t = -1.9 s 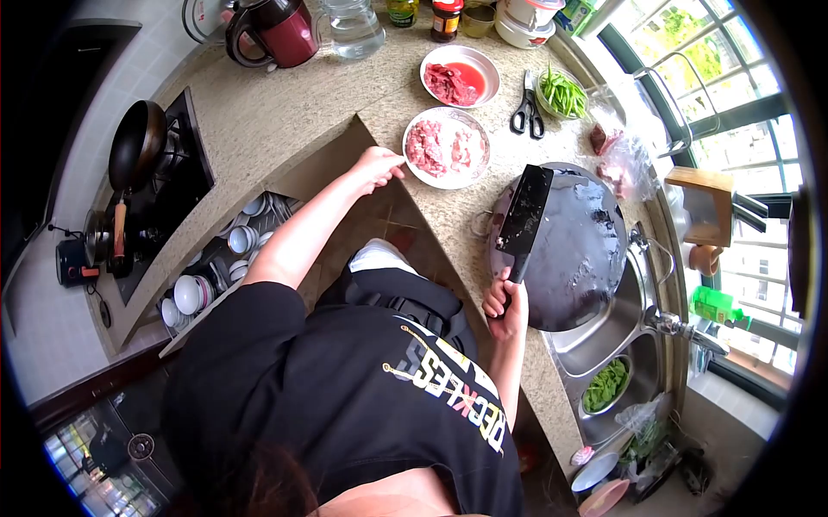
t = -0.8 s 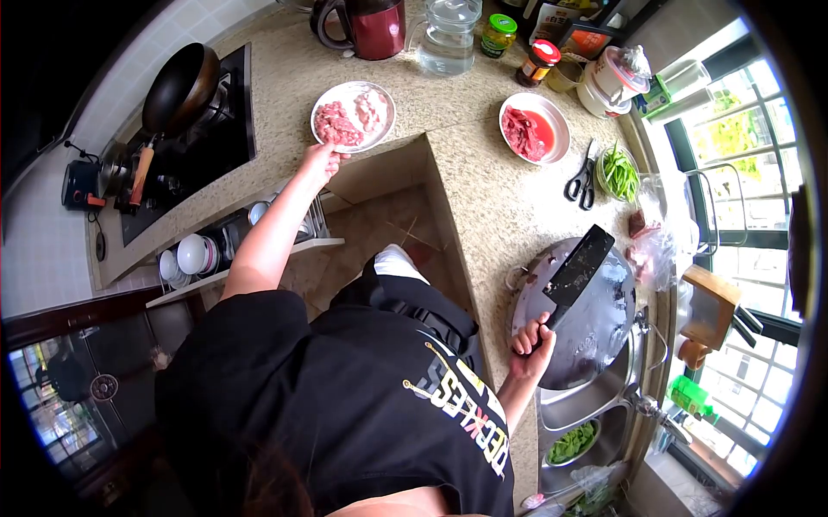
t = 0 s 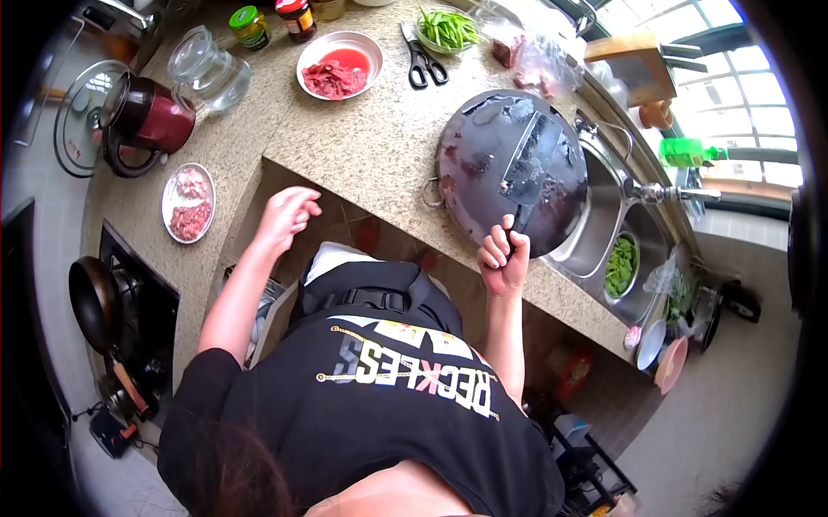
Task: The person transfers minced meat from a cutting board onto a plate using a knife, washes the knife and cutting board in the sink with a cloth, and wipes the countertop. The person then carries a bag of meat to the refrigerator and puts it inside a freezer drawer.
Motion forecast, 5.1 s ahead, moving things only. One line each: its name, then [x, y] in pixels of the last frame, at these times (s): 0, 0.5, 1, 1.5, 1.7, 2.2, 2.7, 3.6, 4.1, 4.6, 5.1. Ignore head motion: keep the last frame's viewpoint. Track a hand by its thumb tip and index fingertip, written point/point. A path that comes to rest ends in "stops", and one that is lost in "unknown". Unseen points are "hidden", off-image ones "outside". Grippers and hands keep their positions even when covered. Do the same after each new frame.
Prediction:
black cleaver: [528, 171] [480, 151] [422, 143] [399, 144] [410, 146] [441, 146] [576, 253] [633, 300] [643, 275] [635, 265] [613, 224]
chrome gooseneck faucet spout: [686, 194] [686, 194] [686, 194] [686, 194] [686, 194] [686, 194] [686, 194] [686, 194] [686, 194] [686, 194] [707, 203]
left hand: [309, 192]/[316, 197] [462, 184]/[454, 162] [276, 169]/[272, 172] [180, 224]/[176, 223] [160, 227]/[166, 222] [171, 194]/[179, 189] [455, 164]/[455, 167] [645, 221]/[646, 215] [626, 206]/[633, 201] [606, 180]/[606, 172] [649, 213]/[662, 200]
right hand: [514, 234]/[510, 226] [471, 229]/[467, 224] [441, 220]/[434, 214] [426, 219]/[419, 213] [433, 220]/[427, 214] [449, 219]/[444, 216] [547, 305]/[544, 301] [611, 334]/[609, 330] [628, 314]/[625, 309] [626, 297]/[624, 295] [609, 243]/[608, 245]

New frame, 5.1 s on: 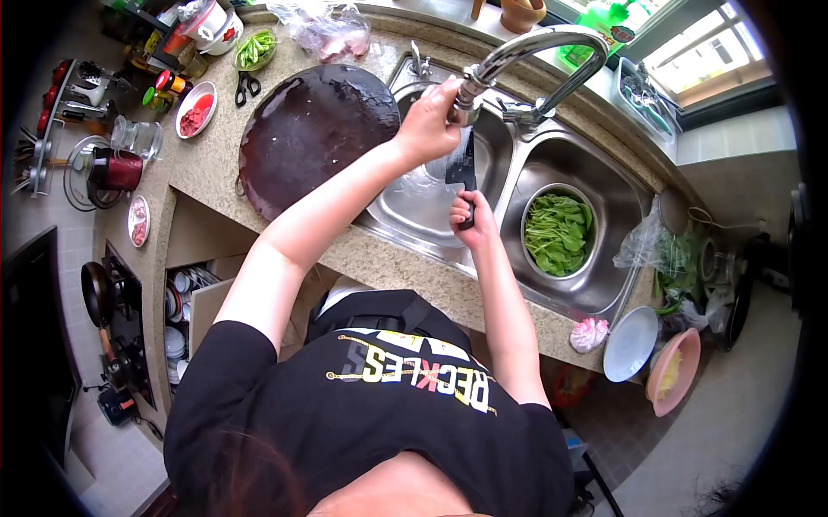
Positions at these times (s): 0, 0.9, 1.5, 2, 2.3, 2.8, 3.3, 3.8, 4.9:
black cleaver: [462, 164] [462, 179] [461, 182] [448, 165] [454, 163] [450, 146] [444, 163] [443, 183] [429, 190]
pink and white cloth: [589, 333] [589, 333] [589, 333] [589, 333] [589, 333] [589, 333] [581, 319] [481, 164] [440, 169]
chrome gooseneck faucet spout: [538, 40] [541, 67] stops
left hand: [454, 120]/[469, 91] [472, 149]/[468, 115] [465, 115]/[468, 113] [457, 179]/[455, 185] [458, 163]/[459, 165] [456, 129]/[456, 135] [447, 161]/[453, 175] [435, 173]/[438, 193] [420, 184]/[421, 199]
right hand: [465, 193]/[465, 196] [464, 198]/[464, 201] [460, 206]/[461, 212] [439, 199]/[452, 193] [446, 223]/[477, 194] [562, 311]/[581, 303] [573, 327]/[583, 319] [478, 167]/[484, 158] [438, 177]/[439, 169]

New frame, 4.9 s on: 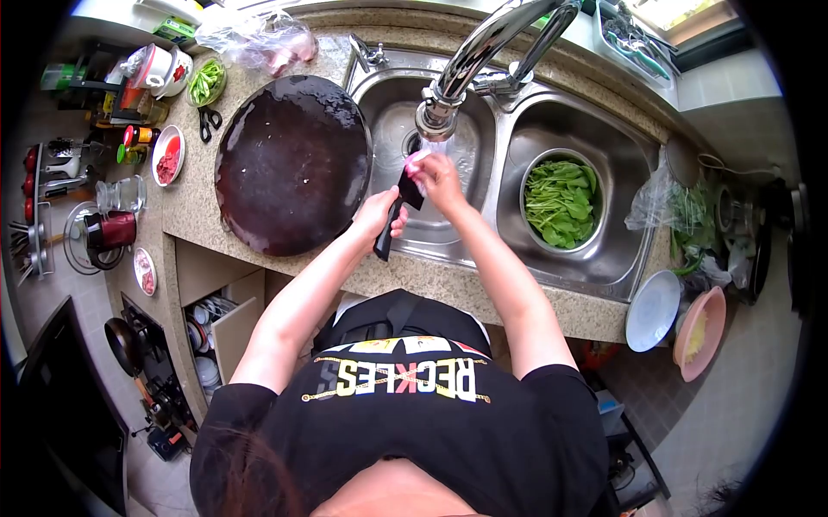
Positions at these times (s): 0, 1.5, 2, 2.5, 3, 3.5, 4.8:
black cleaver: [408, 191] [419, 187] [403, 190] [417, 189] [417, 176] [440, 144] [407, 183]
pink and white cloth: [417, 164] [451, 153] [405, 176] [454, 151] [421, 188] [438, 216] [457, 159]
left hand: [396, 187]/[401, 203] [390, 218]/[393, 194] [406, 197]/[405, 199] [394, 205]/[395, 213] [402, 181]/[411, 193] [434, 108]/[437, 116] [389, 233]/[388, 207]
right hand: [417, 172]/[416, 164] [452, 152]/[454, 147] [405, 178]/[405, 166] [455, 145]/[460, 142] [419, 197]/[420, 185] [436, 219]/[441, 209] [457, 160]/[461, 159]

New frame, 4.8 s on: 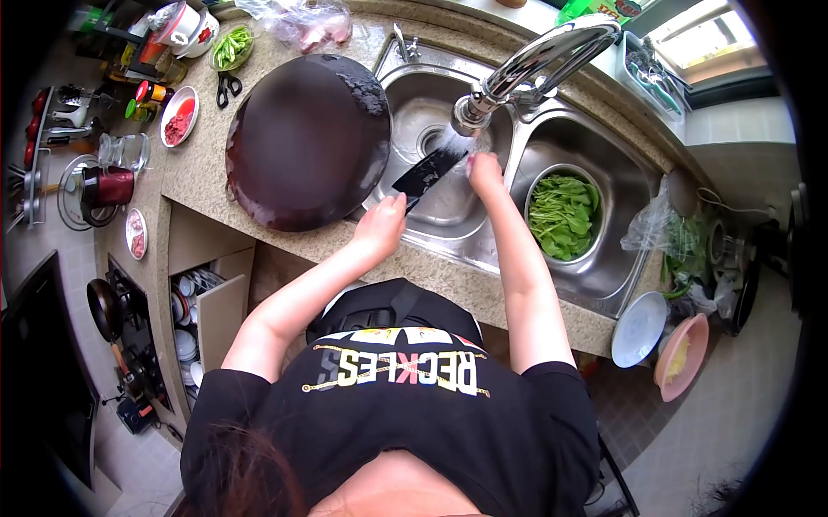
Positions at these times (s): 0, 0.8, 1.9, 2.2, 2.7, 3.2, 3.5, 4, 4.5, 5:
black cleaver: [426, 174] [463, 136] [451, 142] [444, 130] [452, 141] [447, 137] [462, 169] [449, 127] [460, 155] [565, 230]
pink and white cloth: [471, 160] [446, 205] stops
left hand: [401, 220]/[403, 195] [456, 106]/[462, 108] [421, 210]/[429, 187] [436, 133]/[432, 116] [428, 185]/[428, 164] [416, 222]/[422, 213] [411, 226]/[417, 218] [401, 231]/[408, 224] [408, 230]/[414, 223] [413, 223]/[420, 217]
right hand: [472, 161]/[475, 161] [439, 218]/[438, 214] [456, 120]/[455, 120] [459, 109]/[459, 112] [459, 115]/[456, 121] [465, 182]/[456, 160] [482, 217]/[471, 192] [454, 116]/[445, 125] [485, 171]/[478, 179] [555, 274]/[568, 254]

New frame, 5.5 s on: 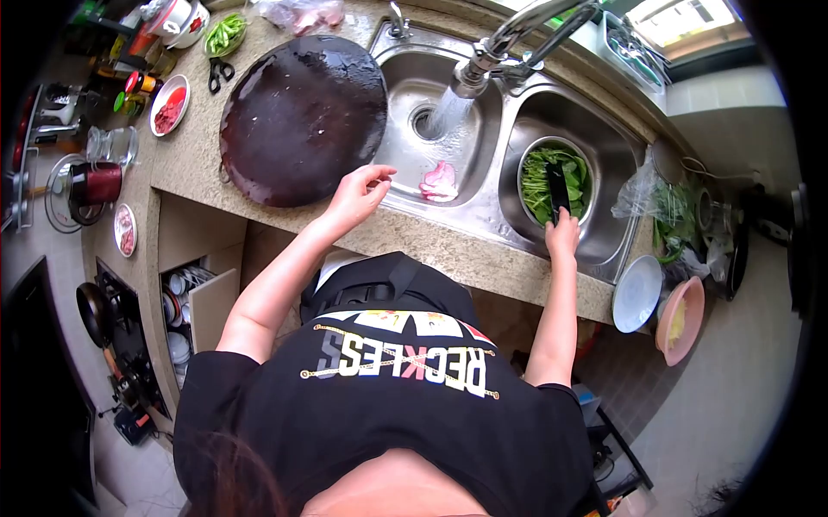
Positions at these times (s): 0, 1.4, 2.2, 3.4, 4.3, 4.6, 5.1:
round dark cutting board: [304, 120] [307, 124] [409, 127] [424, 118] stops
pink and white cloth: [439, 182] [418, 137] [458, 110] [420, 105] [401, 70] [421, 120] [438, 111]
left hand: [387, 184]/[393, 173] [232, 150]/[233, 156] [350, 137]/[339, 134] [374, 122]/[357, 112] [377, 123]/[361, 112] [372, 124]/[356, 112] [371, 122]/[354, 110]
right hand: [551, 223]/[562, 206] [415, 117]/[409, 126] [467, 88]/[456, 86] [420, 106]/[418, 103] [394, 69]/[393, 63] [420, 141]/[416, 125] [430, 87]/[435, 80]

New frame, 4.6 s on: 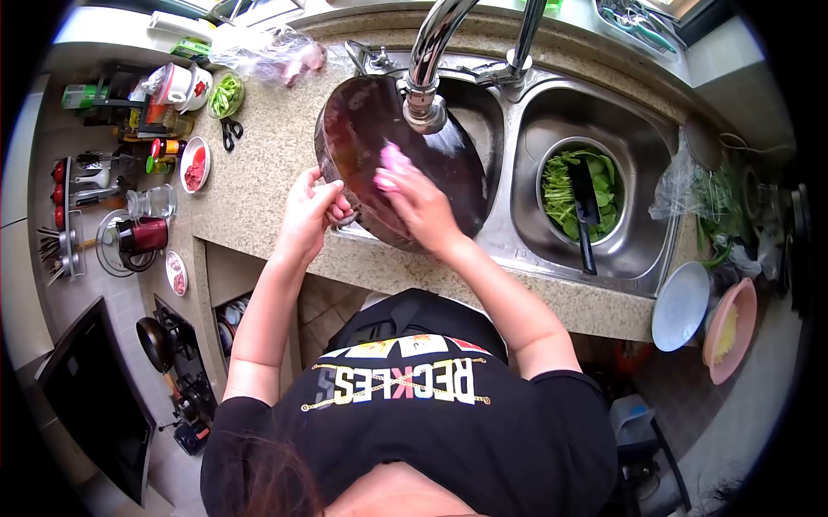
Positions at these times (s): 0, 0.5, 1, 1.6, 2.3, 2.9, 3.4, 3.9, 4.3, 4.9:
round dark cutting board: [402, 162] [399, 159] [395, 156] [397, 162] [395, 167] [391, 149] [393, 157] [389, 161] [388, 157] [382, 154]
pink and white cloth: [391, 165] [435, 136] [408, 122] [444, 135] [399, 125] [398, 88] [364, 93] [464, 153] [439, 126] [400, 89]
left hand: [338, 183]/[330, 168] [337, 182]/[329, 167] [338, 183]/[326, 167] [343, 167]/[314, 146] [359, 166]/[320, 137] [353, 172]/[320, 133] [339, 161]/[319, 138] [329, 170]/[314, 147] [328, 169]/[311, 146] [324, 174]/[309, 150]
right hand: [390, 190]/[384, 173] [419, 114]/[424, 105] [414, 120]/[405, 118] [447, 120]/[452, 99] [391, 110]/[389, 110] [392, 89]/[386, 87] [352, 101]/[354, 90] [457, 155]/[461, 145] [399, 106]/[401, 98] [399, 96]/[394, 88]

